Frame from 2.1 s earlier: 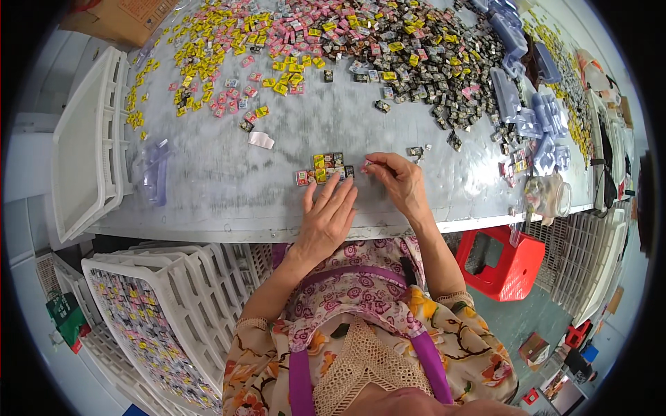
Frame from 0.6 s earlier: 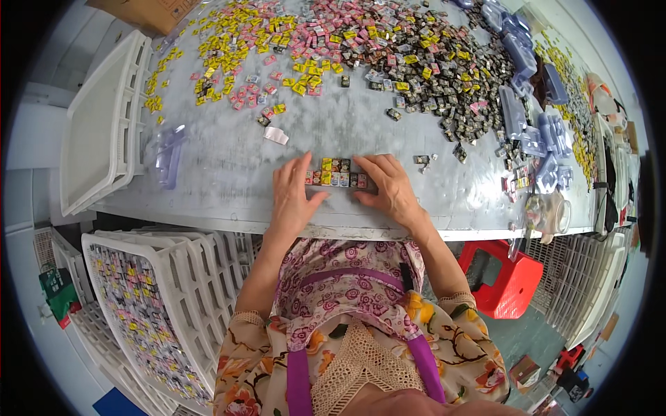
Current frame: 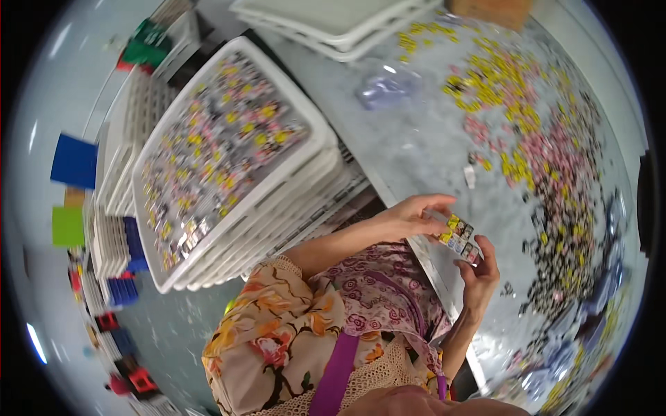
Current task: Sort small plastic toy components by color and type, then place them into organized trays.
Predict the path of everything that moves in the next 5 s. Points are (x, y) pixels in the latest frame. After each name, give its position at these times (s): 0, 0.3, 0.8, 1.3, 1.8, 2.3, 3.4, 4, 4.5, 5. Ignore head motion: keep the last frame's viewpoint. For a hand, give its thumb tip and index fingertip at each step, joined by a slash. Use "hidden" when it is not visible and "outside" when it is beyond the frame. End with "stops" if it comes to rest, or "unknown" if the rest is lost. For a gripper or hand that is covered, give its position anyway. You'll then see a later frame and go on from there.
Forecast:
clear blister tray filled with small colored pieces: (458, 238) (372, 214) (163, 147) (172, 139) (153, 141) (153, 141) hidden hidden hidden hidden
small reddish-brown piece: (473, 258) (418, 221) hidden hidden hidden hidden hidden hidden hidden hidden
clear plastic blister tray: hidden hidden hidden hidden hidden hidden (402, 84) (453, 170) (498, 244) (498, 244)
left hand: (441, 236)/(455, 207) (354, 203)/(370, 184) (146, 153)/(150, 147) (161, 139)/(162, 139) (220, 163)/(216, 143) (244, 199)/(237, 162) (349, 197)/(353, 182) (435, 175)/(436, 132) (421, 168)/(427, 152) (507, 188)/(514, 184)
right hand: (458, 262)/(478, 236) (424, 246)/(437, 198) (459, 224)/(461, 208) (474, 224)/(473, 215) (475, 220)/(475, 213) (471, 220)/(471, 213) (413, 99)/(413, 91) (440, 201)/(448, 203) (478, 248)/(485, 244) (516, 253)/(524, 244)

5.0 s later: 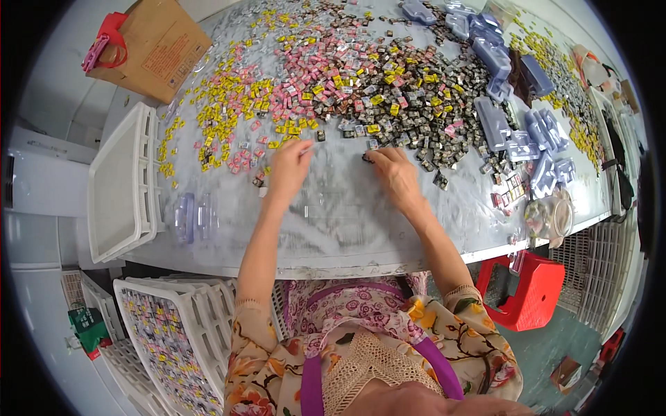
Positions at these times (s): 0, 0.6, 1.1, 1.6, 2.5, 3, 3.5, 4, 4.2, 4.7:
short row of pink, yellow and blue pieces: hidden hidden hidden hidden (334, 169) (333, 172) (334, 200) stops
left hand: (306, 155)/(306, 145) (340, 120)/(340, 111) (300, 127)/(305, 119) (284, 144)/(285, 134) (271, 155)/(267, 144) (330, 178)/(332, 163) (331, 208)/(332, 193) (328, 207)/(326, 192) stops
right hand: (377, 169)/(371, 157) (380, 152)/(372, 141) (370, 154)/(368, 138) (346, 175)/(343, 162) (351, 180)/(349, 162) (346, 178)/(346, 164) (346, 207)/(346, 193) (346, 203)/(343, 188) (348, 202)/(347, 191) (352, 206)/(348, 195)

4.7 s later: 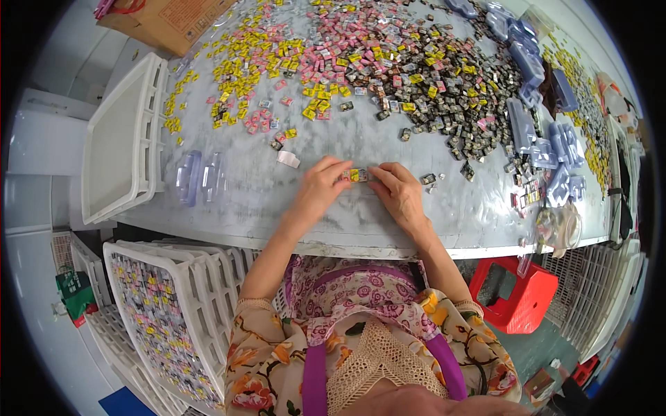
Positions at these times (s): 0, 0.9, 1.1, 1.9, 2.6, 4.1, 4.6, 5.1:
left hand: (347, 183)/(349, 162) (275, 136)/(274, 124) (277, 131)/(279, 116) (346, 157)/(352, 145) (301, 157)/(299, 145) (342, 160)/(343, 143) (339, 165)/(338, 141) (337, 158)/(335, 140)
right hand: (375, 183)/(372, 171) (377, 166)/(373, 158) (303, 137)/(293, 130) (363, 159)/(362, 145) (372, 139)/(366, 130) (364, 158)/(364, 143) (416, 119)/(417, 112) (377, 97)/(378, 86)

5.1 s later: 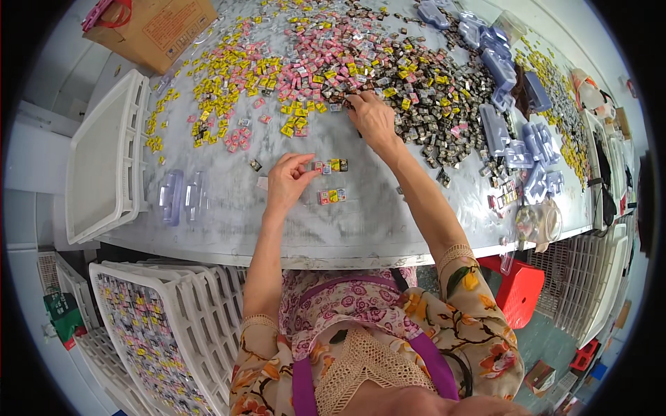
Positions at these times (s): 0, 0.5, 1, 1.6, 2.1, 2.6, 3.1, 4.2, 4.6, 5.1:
small brown piece: (348, 102) (352, 162) stops
left hand: (315, 173)/(312, 155) (320, 177)/(318, 155) (322, 174)/(320, 157) (325, 173)/(323, 157) (226, 147)/(218, 138) (236, 151)/(232, 140) (240, 149)/(235, 137) (238, 149)/(232, 137) (237, 147)/(232, 135) (237, 135)/(232, 123)
right hand: (352, 112)/(352, 101) (355, 171)/(354, 155) (352, 176)/(351, 159) (344, 172)/(342, 157) (380, 151)/(378, 158) (368, 161)/(373, 166) (367, 160)/(372, 165) (395, 122)/(399, 105) (383, 132)/(381, 125) (374, 142)/(372, 133)

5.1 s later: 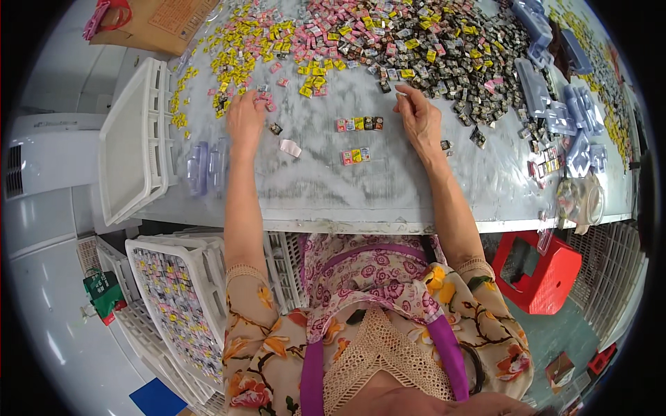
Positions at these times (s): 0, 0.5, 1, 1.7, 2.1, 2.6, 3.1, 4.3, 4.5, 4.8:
small dark brown piece: hidden hidden (341, 60) (346, 77) (327, 107) (332, 126) stops
small black piece: hidden hidden hidden hidden hidden hidden (404, 102) (404, 102) (404, 104) (394, 117)
left hand: (258, 101)/(252, 90) (359, 56)/(356, 47) (337, 60)/(339, 55) (340, 83)/(342, 71) (327, 113)/(322, 105) (336, 137)/(332, 122) (336, 143)/(333, 120) (334, 135)/(329, 119) (338, 138)/(332, 118) (339, 140)/(333, 118)
right hand: (400, 98)/(397, 88) (397, 98)/(392, 90) (395, 97)/(390, 90) (397, 99)/(391, 91) (397, 101)/(393, 93) (378, 132)/(375, 116) (437, 110)/(439, 90) (432, 107)/(427, 90) (420, 103)/(405, 91) (401, 127)/(405, 118)

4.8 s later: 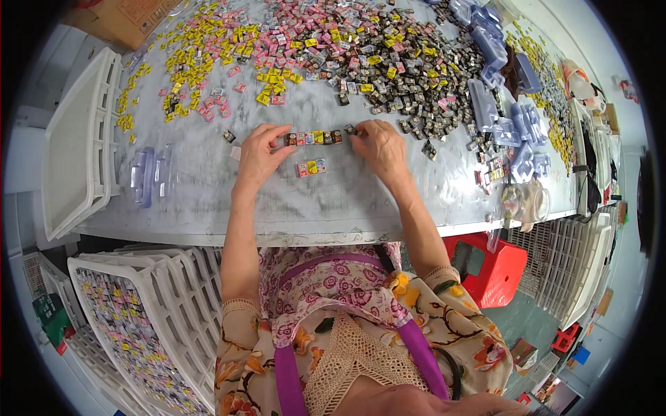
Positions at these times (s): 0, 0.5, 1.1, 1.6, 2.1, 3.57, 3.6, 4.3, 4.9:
clear plastic blister tray: (312, 175) (312, 175) (312, 175) (312, 175) (312, 175) (309, 172) (309, 173) (299, 178) (306, 170)
long row of pink, blue, yellow and black pieces: (315, 137) (316, 138) (315, 145) (316, 180) (314, 178) (309, 177) (307, 178) (291, 181) (308, 175)
small brown piece: (337, 136) (337, 137) (336, 144) (335, 178) (331, 177) hidden hidden hidden hidden
small dark brown piece: (290, 138) (290, 139) (291, 147) (291, 184) hidden hidden hidden hidden hidden
small black piece: (351, 130) (345, 136) (345, 144) (344, 177) (339, 176) hidden hidden hidden hidden
left hand: (293, 151)/(288, 128) (293, 150)/(291, 130) (294, 154)/(292, 140) (296, 192)/(292, 176) (291, 189)/(290, 176) (291, 192)/(290, 175) (291, 192)/(290, 175) (281, 186)/(282, 172) (295, 189)/(298, 173)
right hand: (356, 140)/(360, 131) (351, 146)/(347, 126) (344, 153)/(341, 137) (345, 186)/(341, 170) (339, 184)/(335, 171) (332, 179)/(328, 165) (325, 180)/(320, 165) (307, 195)/(295, 177) (315, 183)/(309, 152)

